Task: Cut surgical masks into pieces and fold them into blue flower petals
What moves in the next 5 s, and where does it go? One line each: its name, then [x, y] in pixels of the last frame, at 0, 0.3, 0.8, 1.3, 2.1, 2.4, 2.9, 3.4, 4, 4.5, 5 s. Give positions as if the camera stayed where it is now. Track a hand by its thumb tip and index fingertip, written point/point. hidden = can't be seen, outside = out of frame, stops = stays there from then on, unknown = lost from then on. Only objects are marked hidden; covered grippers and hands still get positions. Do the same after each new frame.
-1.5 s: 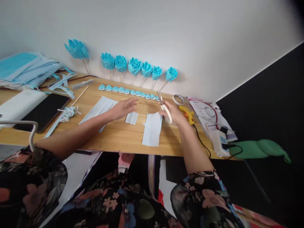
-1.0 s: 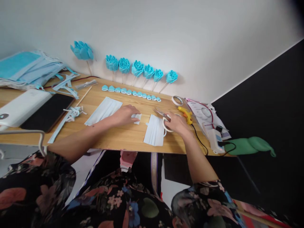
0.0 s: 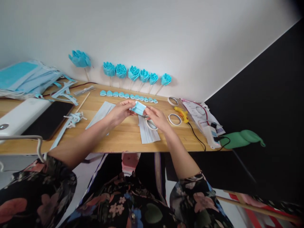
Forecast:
white-handled scissors: [151, 122] [151, 122] [151, 122] [151, 122] [151, 122] [148, 119] [150, 116] [164, 117] [143, 118] [145, 116] [150, 126]
small blue and white mask piece: [139, 108] [139, 109] [136, 122] stops
thin white tape roll: [175, 119] [175, 119] [174, 120] [164, 118] [157, 114] [149, 105] [138, 102] [136, 99] [139, 99] [142, 100] [141, 102]
left hand: [138, 104]/[135, 106] [138, 102]/[138, 107] [143, 121]/[144, 115] [151, 115]/[154, 111] [150, 116]/[151, 119] [144, 104]/[141, 110] [133, 96]/[137, 102] [129, 92]/[134, 100] [132, 98]/[135, 104] [138, 104]/[139, 108] [136, 104]/[133, 109]
right hand: [145, 110]/[141, 108] [141, 108]/[141, 111] [174, 114]/[171, 114] [169, 122]/[168, 123] [164, 109]/[159, 109] [153, 123]/[151, 119] [151, 120]/[150, 112] [165, 117]/[155, 115] [146, 114]/[134, 117] [148, 110]/[136, 115] [154, 128]/[141, 126]

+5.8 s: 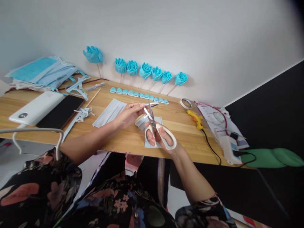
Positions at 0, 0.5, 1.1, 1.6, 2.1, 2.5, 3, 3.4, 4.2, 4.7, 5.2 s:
white-handled scissors: [155, 127] [153, 121] [159, 125] [208, 160] [204, 147] [176, 130] [177, 127] stops
small blue and white mask piece: [141, 122] [141, 122] [141, 122] [141, 122] [141, 122] [141, 122] [142, 123] [142, 105] [138, 102] stops
thin white tape roll: [151, 104] [152, 104] [153, 105] [167, 117] [179, 122] stops
left hand: [146, 103]/[146, 110] [145, 106]/[146, 111] [146, 109]/[149, 110] [170, 124]/[168, 125] [165, 106]/[168, 101] [146, 107]/[149, 103] [142, 111]/[145, 106] [144, 109]/[145, 101] [139, 100]/[139, 101] [142, 106]/[140, 108] [143, 107]/[140, 107]
right hand: [160, 127]/[147, 127] [159, 119]/[145, 122] [161, 125]/[146, 124] [220, 173]/[198, 152] [207, 147]/[195, 146] [184, 126]/[182, 128] [146, 116]/[145, 115] [146, 106]/[147, 108] [142, 104]/[140, 96] [148, 104]/[146, 97] [146, 107]/[145, 105]

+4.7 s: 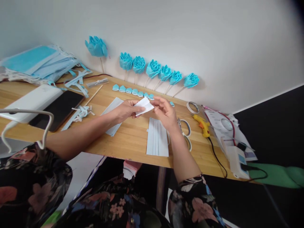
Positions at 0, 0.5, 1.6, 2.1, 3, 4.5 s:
small blue and white mask piece: [143, 106] [144, 106] [144, 109] [149, 101] [148, 104] [148, 105]
left hand: [147, 109]/[144, 110] [147, 110]/[145, 109] [146, 113]/[149, 99] [149, 109]/[148, 106] [147, 108]/[142, 114] [145, 103]/[140, 109]
right hand: [154, 108]/[152, 99] [151, 110]/[149, 108] [149, 111]/[149, 96] [148, 109]/[150, 95] [150, 106]/[149, 106] [146, 112]/[146, 99]

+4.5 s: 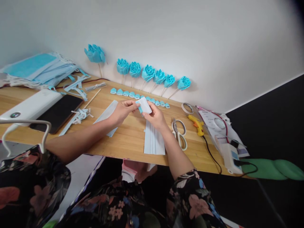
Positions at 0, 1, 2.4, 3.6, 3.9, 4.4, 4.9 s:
left hand: [141, 104]/[136, 110] [141, 105]/[138, 110] [141, 105]/[140, 107] [144, 108]/[141, 107] [144, 109]/[142, 108] [144, 109]/[143, 107] [142, 108]/[138, 111]
right hand: [142, 113]/[142, 101] [148, 110]/[147, 97] [142, 111]/[141, 111] [144, 110]/[144, 111] [145, 110]/[146, 111] [145, 108]/[147, 100] [141, 111]/[144, 100]

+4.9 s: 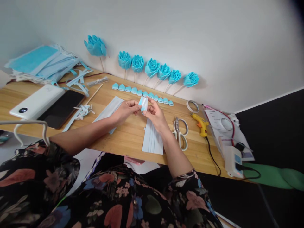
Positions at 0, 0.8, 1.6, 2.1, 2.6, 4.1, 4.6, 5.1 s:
small blue and white mask piece: [143, 104] [145, 110] [143, 113] [143, 113] [141, 111] [145, 105] stops
right hand: [142, 110]/[145, 97] [145, 107]/[145, 102] [148, 111]/[144, 110] [148, 111]/[144, 110] [146, 107]/[143, 109] [148, 106]/[149, 105] [146, 108]/[147, 107] [147, 108]/[147, 110]

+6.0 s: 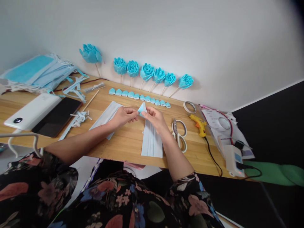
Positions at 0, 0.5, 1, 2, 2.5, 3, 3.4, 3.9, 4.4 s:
right hand: [141, 111]/[141, 109] [144, 109]/[146, 113] [142, 110]/[145, 115] [143, 110]/[144, 114] [143, 110]/[142, 115] [141, 111]/[143, 114] [142, 110]/[143, 114] [147, 109]/[143, 104] [140, 114]/[138, 114]

